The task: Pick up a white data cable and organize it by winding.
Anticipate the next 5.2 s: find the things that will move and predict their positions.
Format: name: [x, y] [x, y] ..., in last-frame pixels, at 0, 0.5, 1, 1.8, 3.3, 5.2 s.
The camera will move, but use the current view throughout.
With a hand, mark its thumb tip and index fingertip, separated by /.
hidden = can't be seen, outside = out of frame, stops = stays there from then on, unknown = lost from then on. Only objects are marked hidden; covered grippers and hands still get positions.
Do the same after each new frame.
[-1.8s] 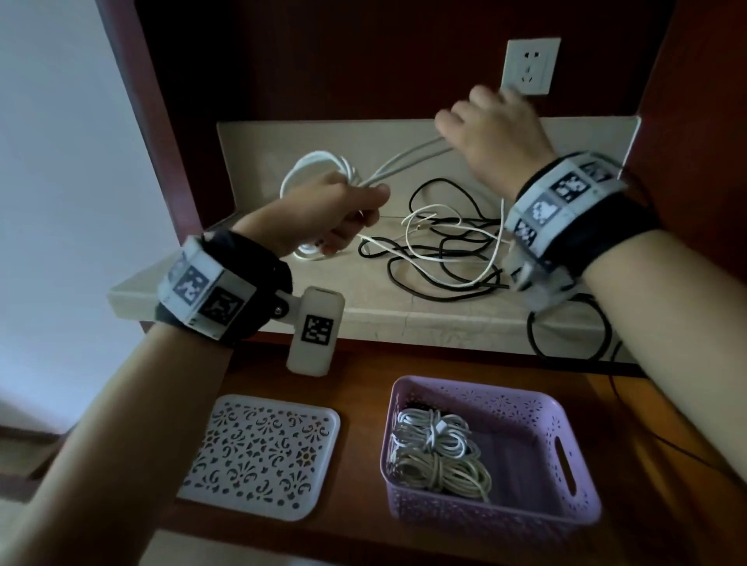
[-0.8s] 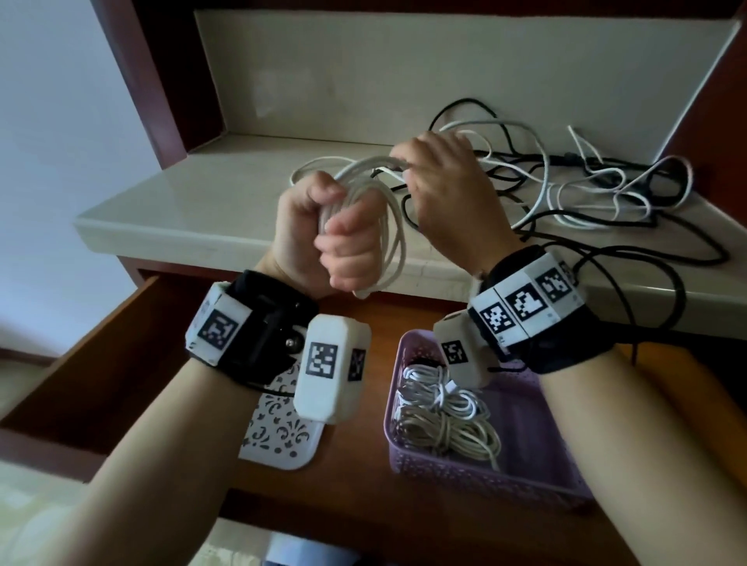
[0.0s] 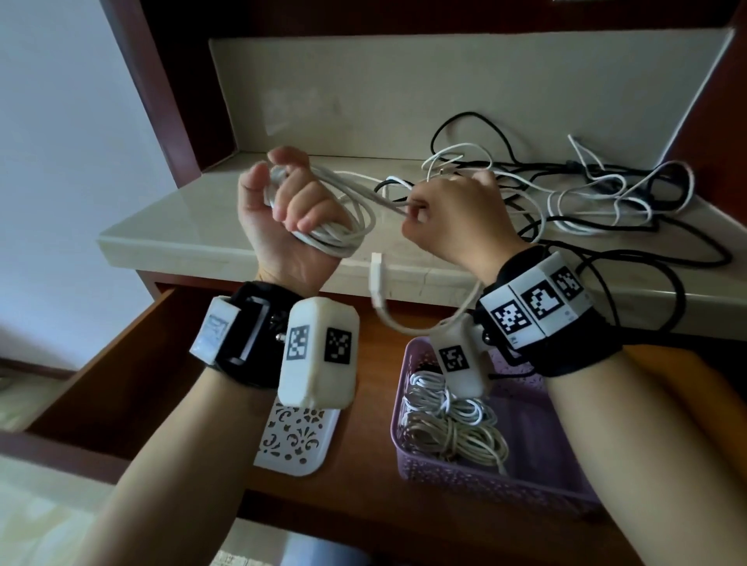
thick white data cable: [338, 210] [285, 193] [274, 177] [317, 199] [243, 199] [344, 211]
left hand: [303, 140]/[326, 138] [254, 143]/[253, 145] [342, 179]/[298, 137] [363, 219]/[359, 217] [280, 220]/[293, 223] [312, 156]/[303, 178]
right hand: [411, 206]/[413, 220] [396, 246]/[383, 247] [390, 246]/[372, 233] [403, 194]/[382, 212] [494, 156]/[476, 173] [390, 201]/[390, 212]

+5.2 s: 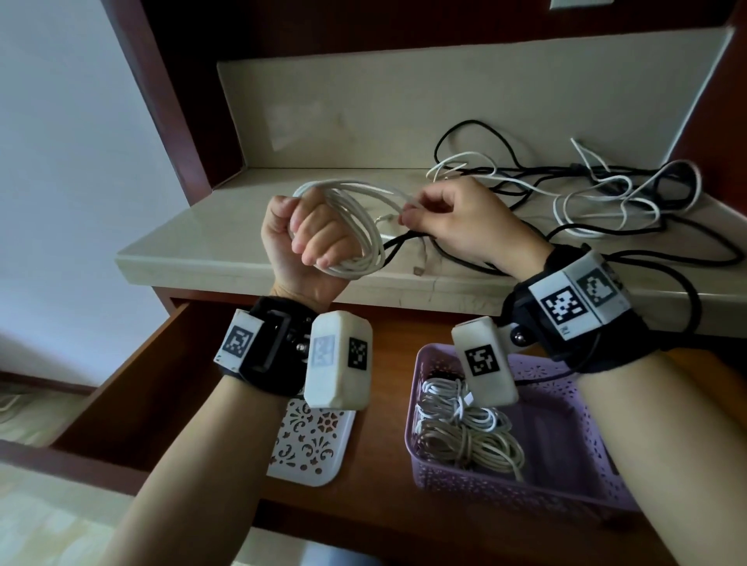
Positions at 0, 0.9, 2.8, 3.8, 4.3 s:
thick white data cable: [353, 224] [370, 228] [299, 208] [301, 194] [326, 206]
left hand: [321, 174]/[313, 195] [359, 194]/[337, 216] [252, 150]/[244, 192] [338, 173]/[296, 140] [400, 231]/[386, 248]
right hand: [396, 212]/[397, 222] [447, 155]/[439, 152] [461, 174]/[455, 184] [452, 207]/[426, 235] [416, 209]/[417, 232]

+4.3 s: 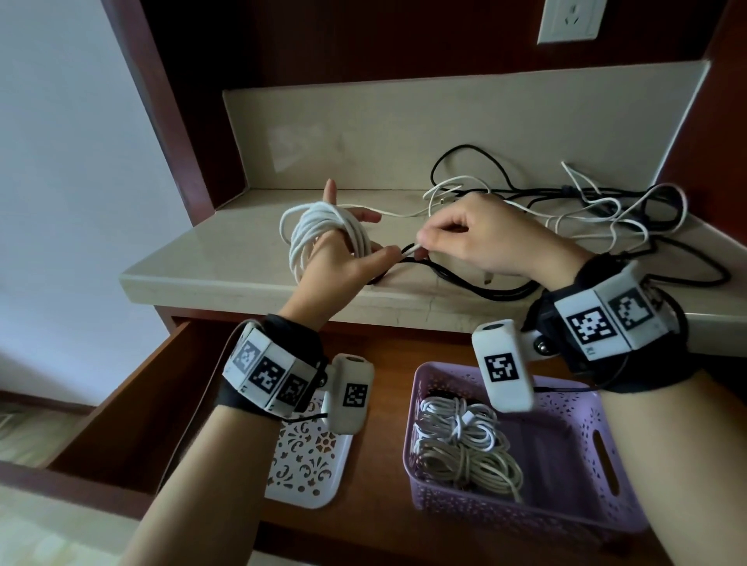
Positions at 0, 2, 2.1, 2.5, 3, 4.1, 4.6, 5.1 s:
thick white data cable: [326, 230] [355, 225] [356, 234] [388, 245] [387, 263] [406, 161] [443, 147] [434, 70]
right hand: [412, 233]/[412, 255] [325, 319]/[348, 245] [346, 306]/[366, 237] [404, 301]/[400, 214] [406, 312]/[398, 235] [446, 148]/[431, 140] [460, 140]/[456, 130] [525, 53]/[506, 29]

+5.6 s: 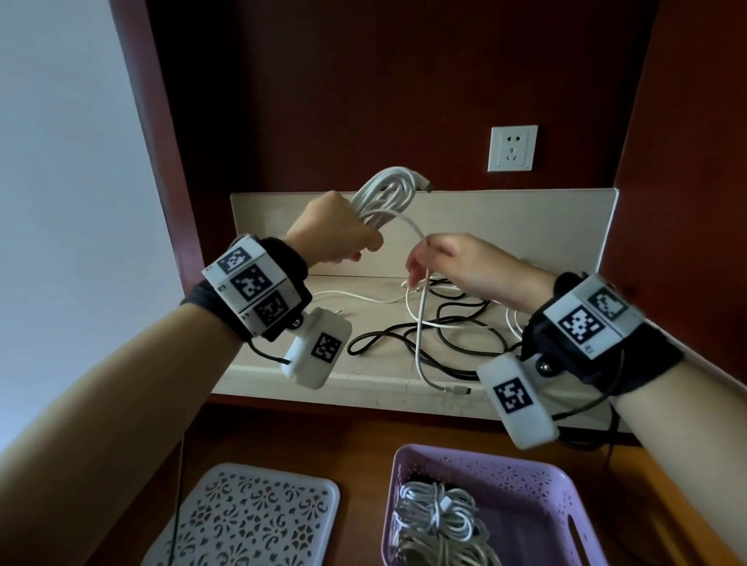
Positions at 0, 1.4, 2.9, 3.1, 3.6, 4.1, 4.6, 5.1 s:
thick white data cable: [384, 201] [395, 271] [391, 294] [396, 293] [385, 298] [375, 317] [390, 306] [371, 344]
left hand: [375, 240]/[364, 242] [360, 312]/[357, 307] [380, 343]/[389, 342] [396, 342]/[401, 345] [364, 265]/[383, 316] [384, 303]/[399, 316] [388, 313]/[405, 309] [380, 332]/[372, 349]
right hand: [411, 245]/[405, 269] [383, 321]/[396, 347] [396, 320]/[391, 324] [400, 312]/[390, 316] [425, 296]/[415, 288] [386, 307]/[381, 290] [403, 304]/[399, 295] [387, 326]/[385, 312]

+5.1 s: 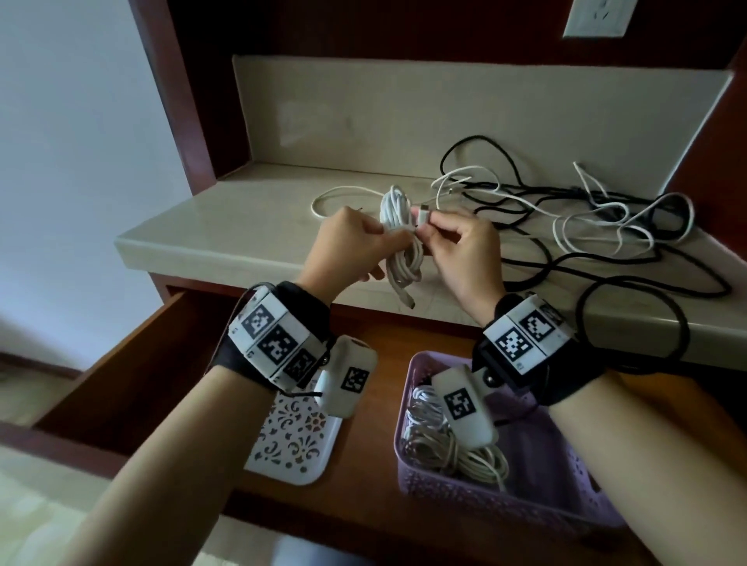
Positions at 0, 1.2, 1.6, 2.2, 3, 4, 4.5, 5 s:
thick white data cable: [399, 243] [377, 260] [382, 259] [380, 260] [377, 272] [375, 284] stops
left hand: [411, 229]/[399, 249] [357, 247]/[360, 240] [367, 248]/[363, 251] [354, 244]/[363, 254] [351, 252]/[358, 253] [366, 244]/[362, 251] [362, 247]/[358, 249] [370, 242]/[366, 242]
right hand: [420, 223]/[418, 206] [378, 241]/[383, 241] [378, 234]/[379, 236] [383, 241]/[386, 243] [379, 245]/[383, 244] [380, 254]/[389, 256] [378, 260]/[384, 263] [371, 262]/[381, 255]

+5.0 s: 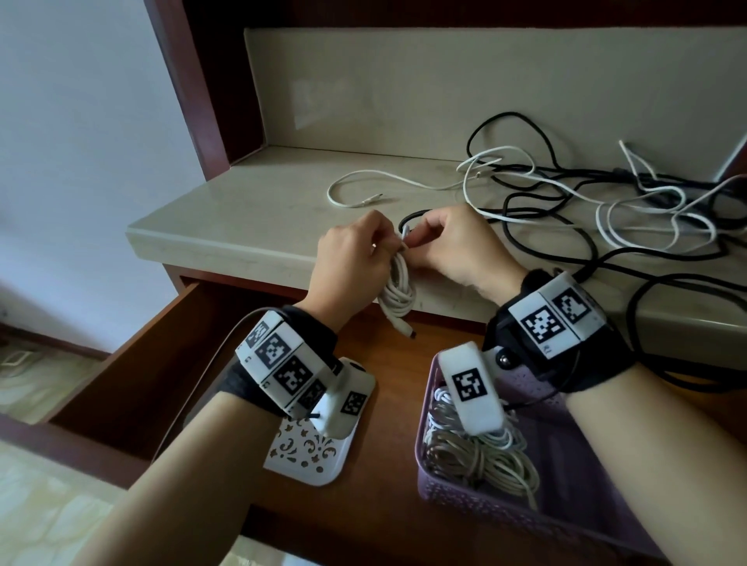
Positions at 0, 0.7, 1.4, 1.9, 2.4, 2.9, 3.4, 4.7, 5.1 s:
thick white data cable: [397, 284] [401, 279] [401, 280] [400, 280] [398, 274] [388, 259] [401, 232] [567, 365] [580, 406]
left hand: [393, 234]/[387, 233] [386, 244]/[386, 250] [395, 254]/[387, 240] [395, 252]/[392, 248] [402, 245]/[373, 216] [394, 251]/[369, 236] [397, 210]/[383, 200] [536, 372]/[517, 363] [539, 393]/[549, 394]
right hand: [393, 255]/[405, 248] [407, 259]/[415, 239] [401, 237]/[405, 247] [425, 243]/[420, 250] [437, 252]/[424, 266] [427, 258]/[405, 262] [422, 218]/[414, 179] [565, 340]/[563, 343] [579, 393]/[597, 423]

